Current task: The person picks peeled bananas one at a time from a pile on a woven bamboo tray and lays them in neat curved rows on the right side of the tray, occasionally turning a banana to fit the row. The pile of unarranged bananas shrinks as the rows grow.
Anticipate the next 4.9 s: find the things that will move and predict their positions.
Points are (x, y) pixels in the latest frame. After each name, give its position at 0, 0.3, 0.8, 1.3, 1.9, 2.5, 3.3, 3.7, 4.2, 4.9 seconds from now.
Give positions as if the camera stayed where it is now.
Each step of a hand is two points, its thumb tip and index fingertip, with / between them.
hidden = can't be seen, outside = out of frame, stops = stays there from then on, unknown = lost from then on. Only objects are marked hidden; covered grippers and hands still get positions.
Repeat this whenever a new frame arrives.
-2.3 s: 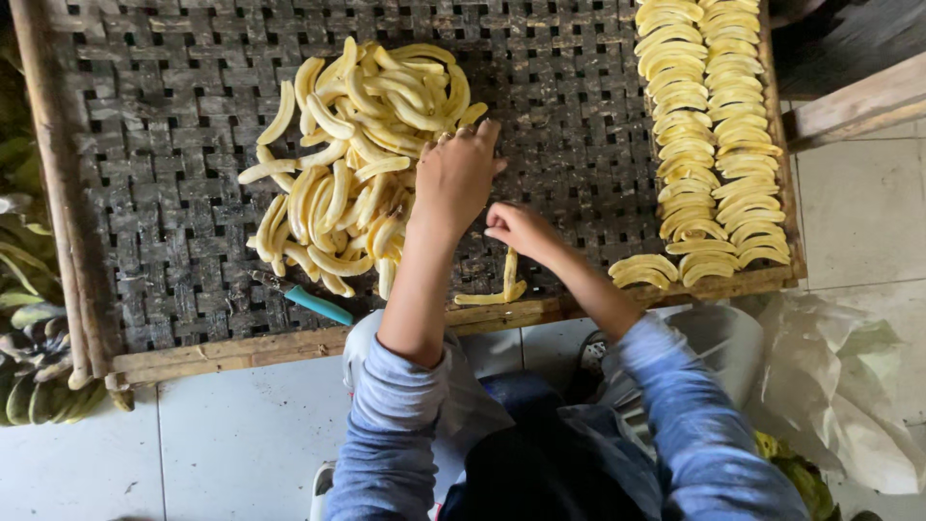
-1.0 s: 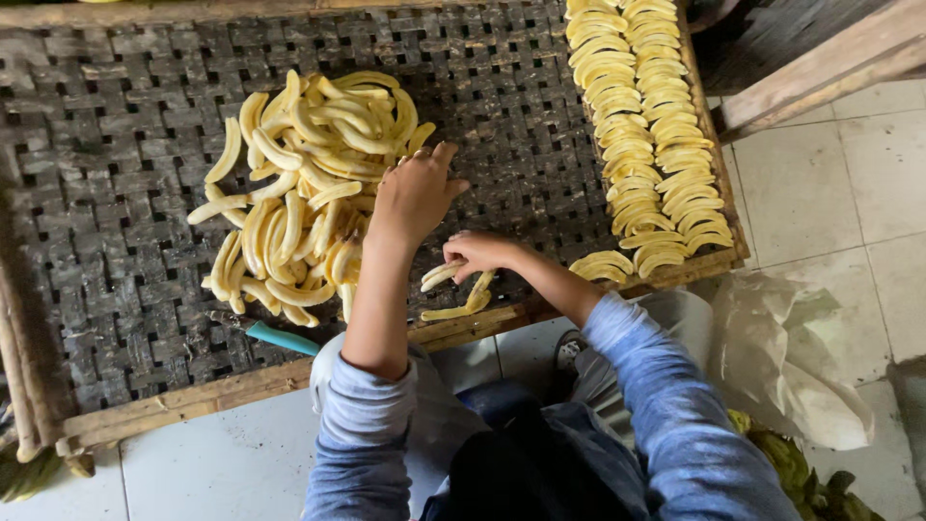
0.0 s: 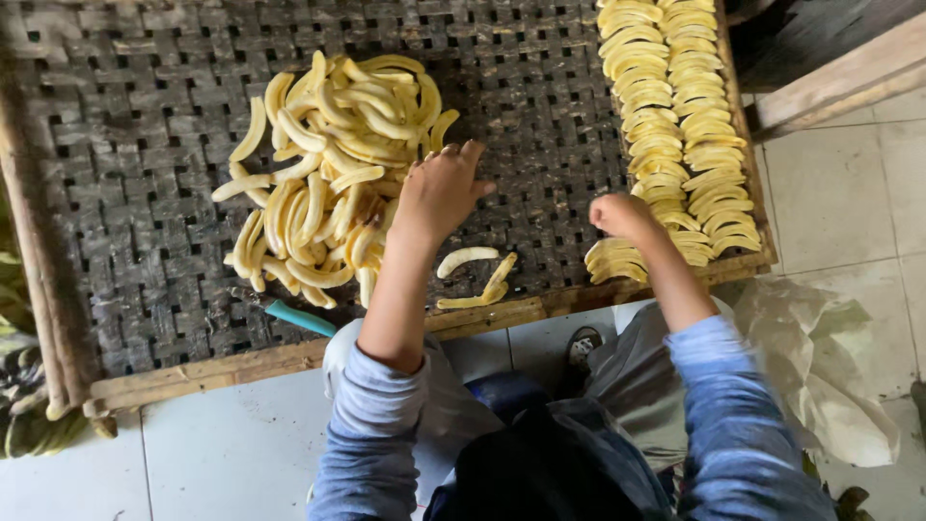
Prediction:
peeled banana slice: (466, 256) (455, 260) (505, 241) (608, 227) stops
peeled banana slice: hidden hidden hidden hidden hidden (438, 121) (594, 215) stops
left hand: (490, 185)/(473, 151) (489, 185)/(472, 155) (490, 186)/(474, 151) (497, 193)/(480, 160) (415, 150)/(408, 127) (425, 131)/(409, 115) (517, 257)/(505, 239) (482, 235)/(489, 228) (356, 180)/(343, 166) (485, 196)/(486, 180)
right hand: (580, 225)/(579, 223) (469, 262)/(463, 243) (506, 255)/(503, 243) (599, 221)/(589, 216) (502, 178)/(497, 172) (408, 132)/(441, 121) (576, 209)/(570, 206) (553, 173)/(543, 169) (354, 146)/(350, 114) (519, 182)/(515, 179)

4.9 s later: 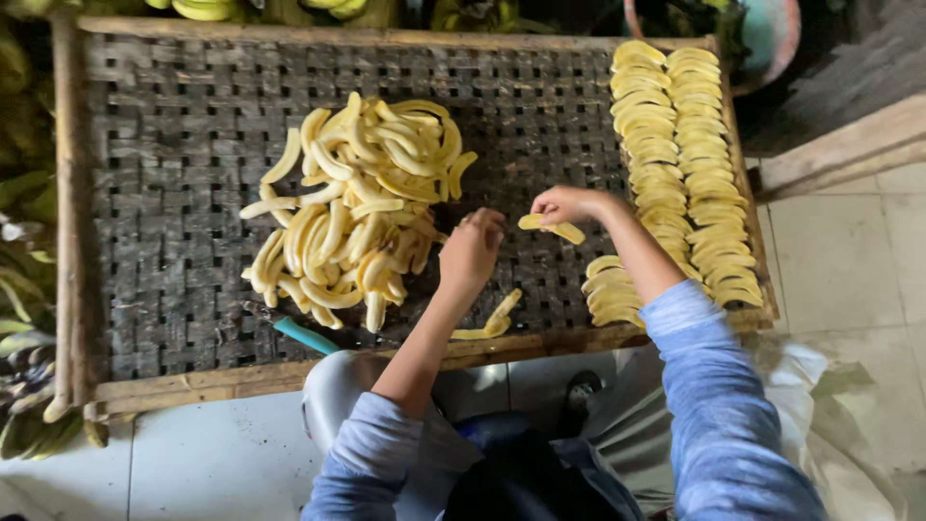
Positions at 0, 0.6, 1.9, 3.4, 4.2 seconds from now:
peeled banana slice: (553, 226) (601, 255) stops
peeled banana slice: hidden hidden (432, 170) (605, 240) (605, 240)
left hand: (496, 237)/(498, 222) (526, 267)/(524, 251) (477, 277)/(480, 267) (477, 292)/(475, 280) (457, 272)/(460, 264)
right hand: (529, 227)/(525, 223) (578, 251)/(570, 247) (440, 188)/(449, 178) (460, 204)/(463, 192) (392, 196)/(385, 182)

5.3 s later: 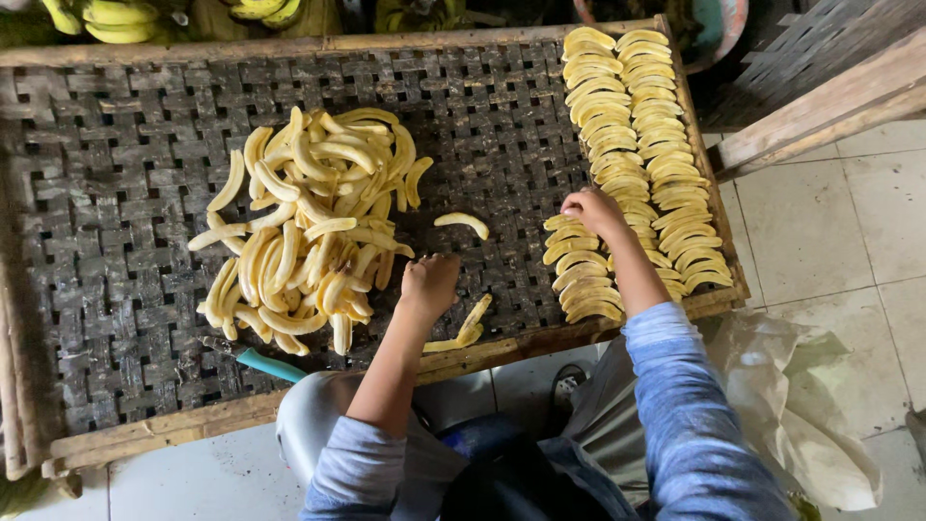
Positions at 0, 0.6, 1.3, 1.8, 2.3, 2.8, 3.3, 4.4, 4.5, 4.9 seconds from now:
peeled banana slice: (463, 220) (451, 219) (560, 207) (555, 206) (563, 205) (566, 208) stops
peeled banana slice: (415, 178) (415, 178) (415, 178) (415, 178) (415, 178) (415, 178) (420, 167) (460, 200) stops
right hand: (565, 209)/(564, 208) (444, 234)/(439, 212) (562, 203)/(563, 195) (557, 203)/(560, 192) (577, 203)/(577, 197) (575, 192)/(572, 187) (400, 172)/(418, 147) (321, 141)/(315, 136) (325, 143)/(323, 142) (403, 144)/(409, 133)

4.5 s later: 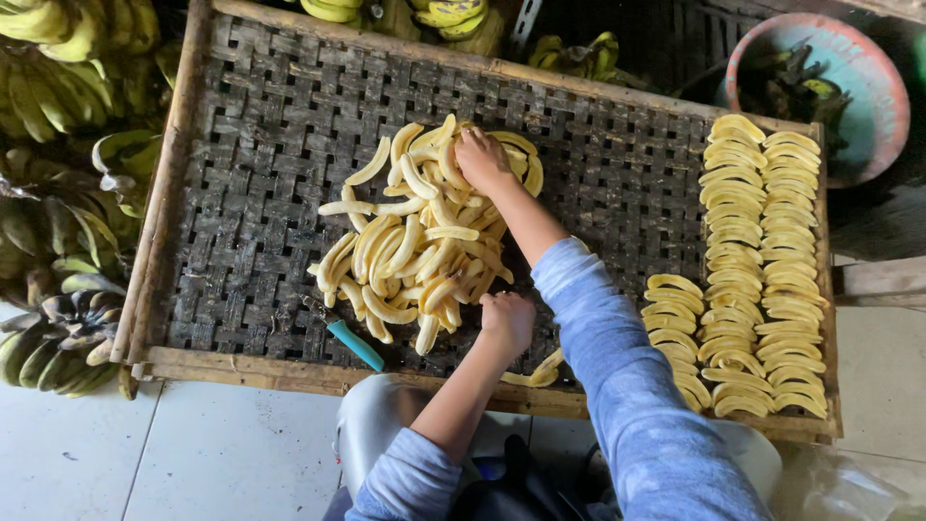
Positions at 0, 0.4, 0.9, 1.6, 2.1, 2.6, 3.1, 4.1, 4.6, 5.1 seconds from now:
peeled banana slice: hidden (536, 182) (681, 269) stops
peeled banana slice: hidden hidden (611, 236) (601, 237) (611, 238) (594, 241) (636, 242) (682, 260) stops
left hand: (518, 324)/(515, 311) (524, 319)/(527, 312) (520, 343)/(524, 316) (522, 343)/(526, 317) (525, 349)/(529, 316) (526, 348)/(528, 320) (522, 345)/(529, 318) (525, 339)/(532, 316) (525, 336)/(525, 321) (535, 340)/(539, 328)
right hand: (458, 152)/(456, 150) (529, 174)/(538, 165) (676, 262)/(676, 256) (606, 239)/(612, 220) (651, 275)/(660, 258) (599, 244)/(600, 233) (630, 248)/(631, 241) (632, 200)/(626, 192) (470, 153)/(471, 144) (585, 203)/(583, 193)

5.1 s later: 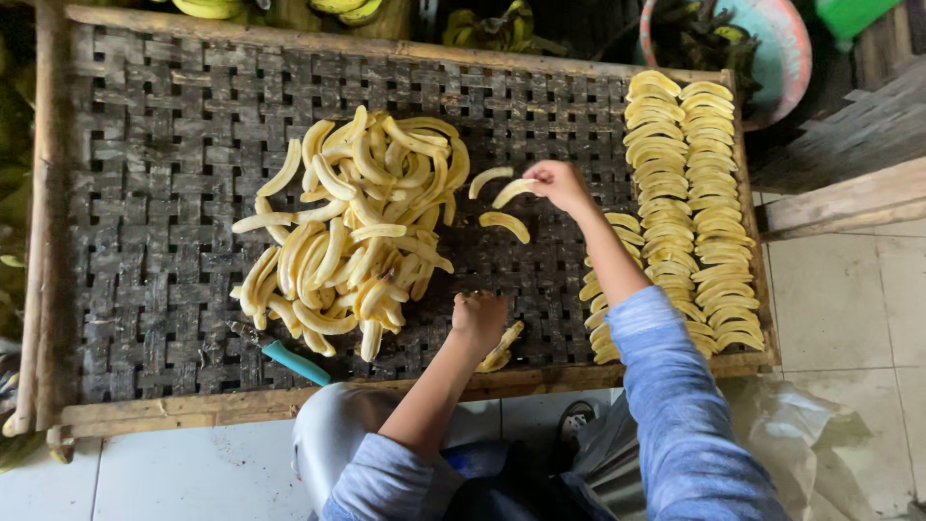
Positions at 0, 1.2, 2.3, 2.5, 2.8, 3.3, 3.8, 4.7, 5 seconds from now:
peeled banana slice: (512, 190) hidden (609, 209) stops
peeled banana slice: (488, 177) (488, 177) (589, 191) (614, 182) (612, 196) stops
peeled banana slice: hidden hidden hidden hidden hidden hidden (428, 163) (605, 175) (601, 188)
right hand: (517, 179)/(514, 169) (574, 176)/(565, 164) (596, 187)/(593, 180) (616, 177)/(612, 163) (611, 189)/(604, 182) (628, 167)/(626, 163) (415, 167)/(435, 167) (597, 172)/(595, 167) (591, 179)/(586, 175)

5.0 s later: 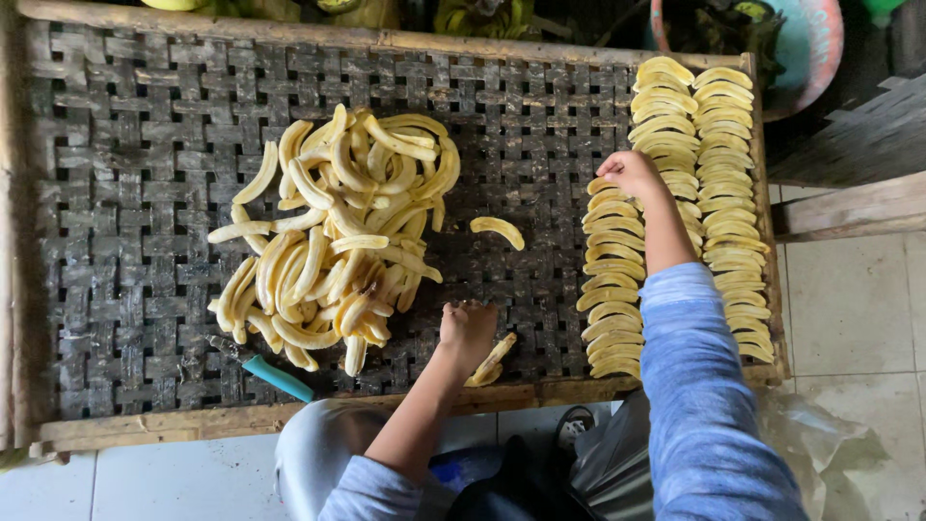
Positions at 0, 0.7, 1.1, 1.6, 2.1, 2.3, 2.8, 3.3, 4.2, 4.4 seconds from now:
peeled banana slice: hidden (442, 147) (509, 160) (608, 168) stops
peeled banana slice: hidden hidden (443, 181) (443, 181) (443, 181) (440, 183) (499, 164) (591, 147) (592, 156) (592, 156)
left hand: (479, 330)/(485, 317) (488, 327)/(492, 310) (488, 329)/(494, 308) (478, 331)/(483, 313) (479, 331)/(485, 318) (482, 327)/(485, 313) (479, 327)/(484, 310) (480, 310)/(473, 291) (416, 275)/(410, 255) (422, 277)/(411, 249)
right hand: (595, 171)/(590, 166) (429, 147)/(447, 151) (521, 150)/(521, 146) (615, 159)/(607, 147) (517, 156)/(517, 151) (435, 167)/(459, 178) (506, 129)/(503, 137) (577, 135)/(569, 135) (373, 139)/(366, 102) (353, 125)/(337, 102)

